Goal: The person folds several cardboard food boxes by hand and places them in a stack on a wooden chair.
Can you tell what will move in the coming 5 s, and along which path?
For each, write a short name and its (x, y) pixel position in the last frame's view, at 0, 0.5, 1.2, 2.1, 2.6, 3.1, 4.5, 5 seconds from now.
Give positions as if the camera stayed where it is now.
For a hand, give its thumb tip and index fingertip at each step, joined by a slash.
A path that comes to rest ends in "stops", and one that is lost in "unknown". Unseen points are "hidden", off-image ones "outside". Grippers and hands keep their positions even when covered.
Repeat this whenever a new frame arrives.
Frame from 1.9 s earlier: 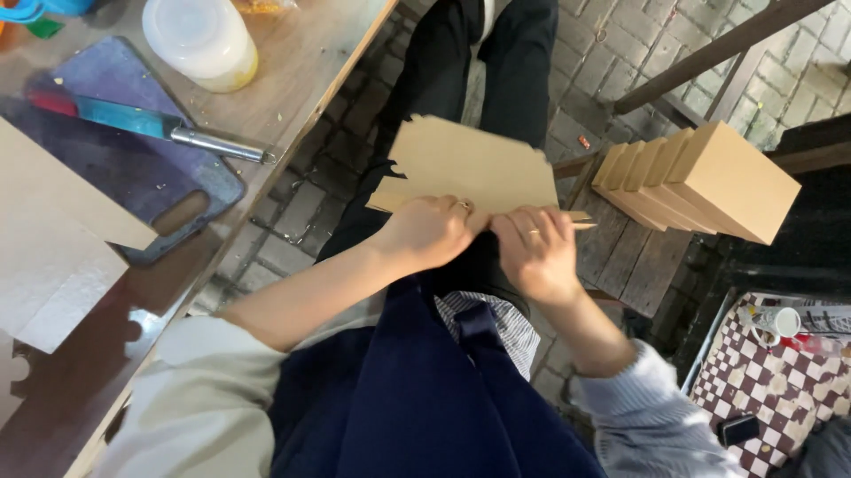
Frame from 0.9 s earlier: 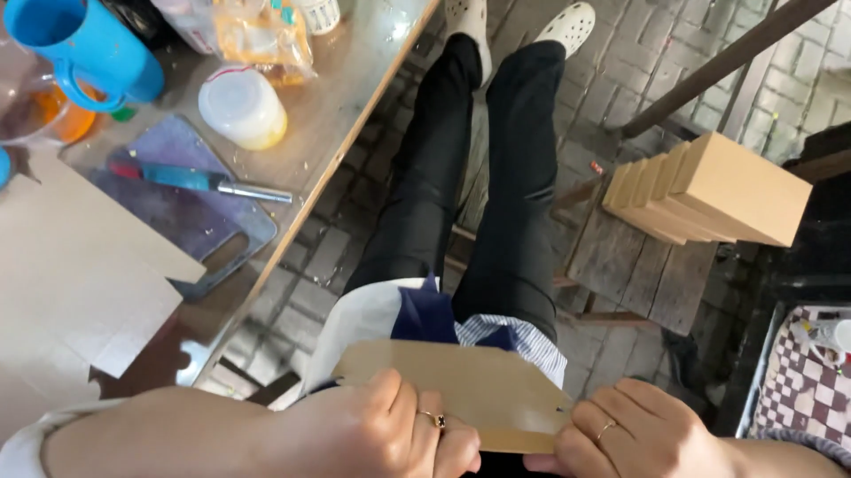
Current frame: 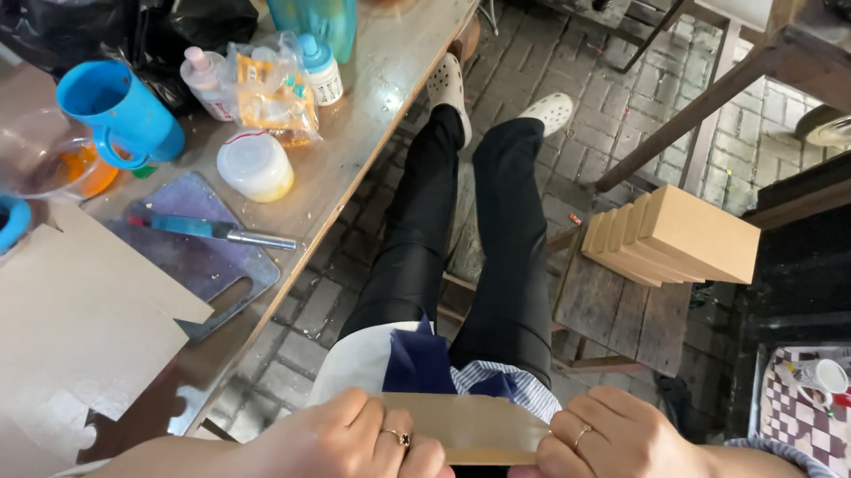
brown cardboard food box blank: (465, 428) (458, 430) (444, 411) (489, 235) (475, 248) (464, 251) (429, 238) (422, 261)
left hand: (455, 467)/(383, 451) outside/(374, 476) (444, 453)/(377, 437) (440, 294)/(446, 286) (445, 284)/(445, 261) (429, 284)/(426, 260) (407, 273)/(411, 260) (402, 309)/(395, 286)
right hand: (510, 464)/(569, 460) outside/(586, 471) (496, 444)/(562, 432) (503, 295)/(573, 241) (516, 289)/(505, 296) (517, 230)/(517, 264) (463, 282)/(475, 278) (473, 305)/(508, 242)

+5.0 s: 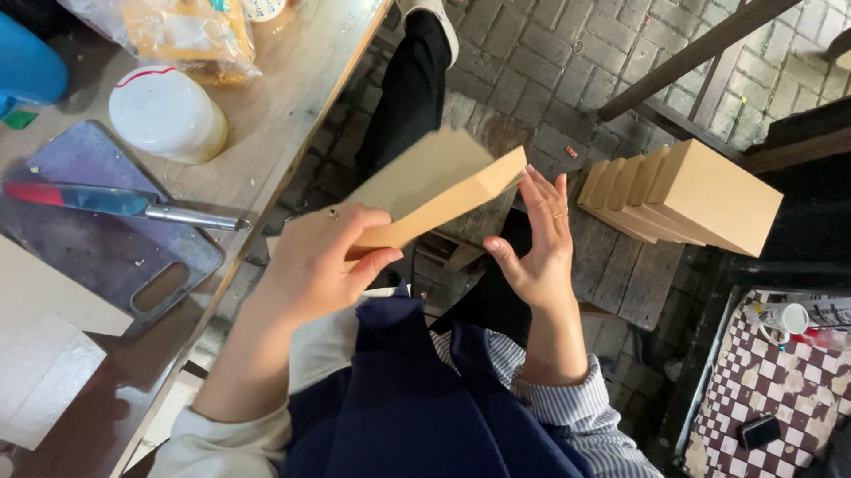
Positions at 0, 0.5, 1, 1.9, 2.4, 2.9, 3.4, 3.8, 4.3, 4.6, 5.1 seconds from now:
brown cardboard food box blank: (419, 197) (429, 242) (508, 185) (487, 198) (471, 212) (556, 176) (575, 182) (448, 155) (471, 166) (479, 175) (473, 182)
left hand: (395, 251)/(387, 226) (397, 226)/(395, 199) (421, 215)/(373, 150) (399, 186)/(403, 190) (384, 181)/(386, 228) (400, 172)/(402, 143) (453, 195)/(445, 146) (375, 182)/(355, 143) (389, 187)/(375, 146) (391, 173)/(390, 172) (399, 193)/(391, 210)
right hand: (477, 248)/(521, 173) (478, 254)/(475, 239) (612, 235)/(589, 212) (585, 230)/(566, 230) (571, 208)/(556, 216) (664, 216)/(665, 202) (684, 230)/(686, 213) (588, 211)/(603, 196) (520, 214)/(557, 165) (536, 224)/(533, 208) (548, 209)/(539, 227)

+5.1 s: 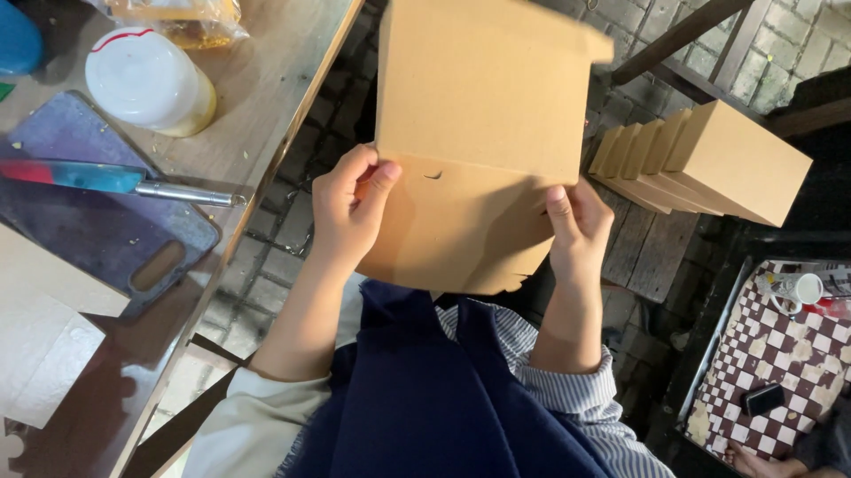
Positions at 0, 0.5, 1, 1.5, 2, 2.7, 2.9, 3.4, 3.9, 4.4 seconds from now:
brown cardboard food box blank: (476, 153) (471, 154) (478, 189) (447, 200) (425, 223) (450, 222) (461, 249) (448, 250) (450, 213) (418, 186)
left hand: (397, 166)/(389, 185) (380, 165)/(365, 152) (392, 198)/(397, 181) (390, 168)/(376, 167) (400, 161)/(393, 144) (436, 196)/(432, 181) (445, 201)/(424, 215) (418, 206)/(403, 218) (410, 181)/(395, 195) (399, 202)/(402, 211)
right hand: (556, 181)/(547, 200) (524, 216)/(548, 156) (575, 180)/(575, 171) (544, 178)/(547, 160) (417, 280)/(462, 161) (450, 229)/(468, 223) (454, 230)/(496, 232) (497, 199)/(540, 225) (489, 225)/(510, 188) (506, 213)/(504, 201)

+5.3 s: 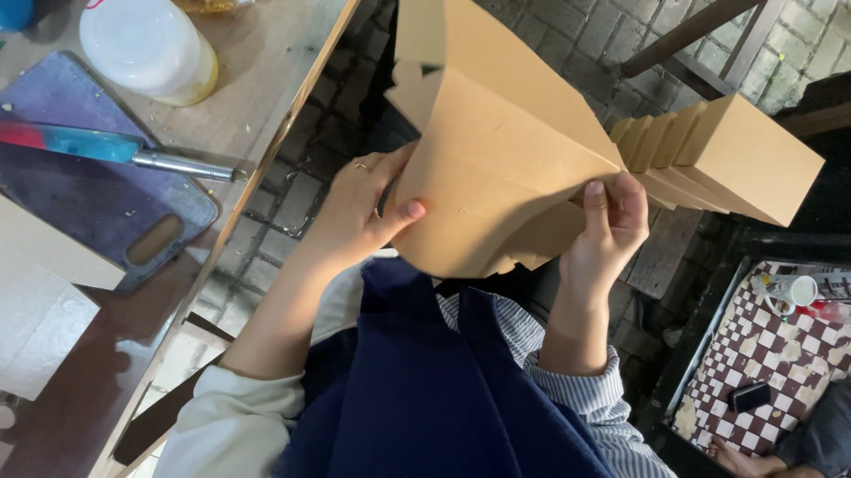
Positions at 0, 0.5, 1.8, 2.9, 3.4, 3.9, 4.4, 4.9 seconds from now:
brown cardboard food box blank: (499, 153) (482, 141) (478, 165) (477, 173) (568, 156) (533, 166) (502, 147) (482, 144)
left hand: (428, 212)/(418, 148) (406, 174)/(391, 168) (403, 174)/(405, 157) (409, 172)/(412, 146) (458, 224)/(435, 168) (456, 247)/(444, 245) (425, 226)/(420, 231) (415, 203)/(409, 214)
right hand: (602, 184)/(608, 179) (578, 163)/(590, 158) (557, 211)/(539, 201) (568, 190)/(541, 195) (660, 196)/(633, 193) (641, 175)/(597, 189) (534, 225)/(575, 190) (526, 212)/(510, 188)

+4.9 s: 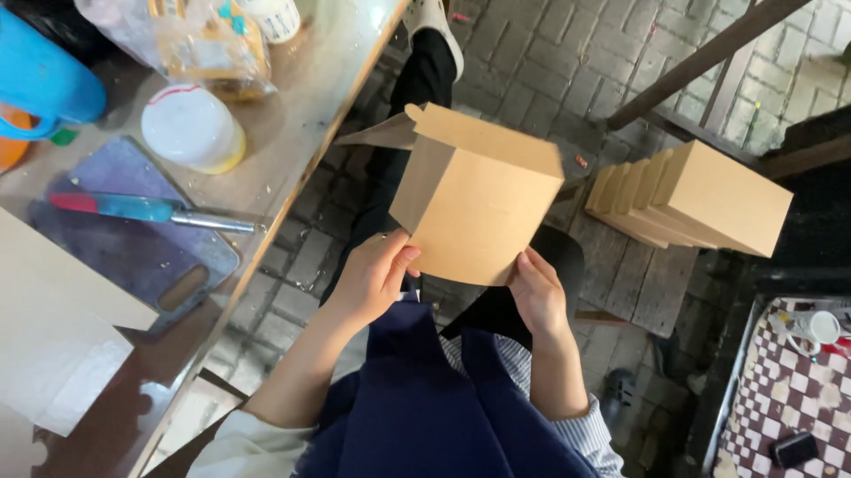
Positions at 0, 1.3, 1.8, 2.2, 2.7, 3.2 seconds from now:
brown cardboard food box blank: (476, 199) (465, 196) (482, 212) (523, 172) (439, 247) (427, 260)
left hand: (417, 252)/(413, 263) (422, 243)/(389, 245) (430, 248)/(433, 225) (413, 167)/(421, 159) (401, 154)/(403, 134) (402, 189)/(384, 171)
right hand: (522, 258)/(506, 237) (534, 235)/(515, 256) (570, 247)/(564, 293) (558, 223)/(682, 200) (522, 191)/(527, 170) (491, 216)/(500, 196)

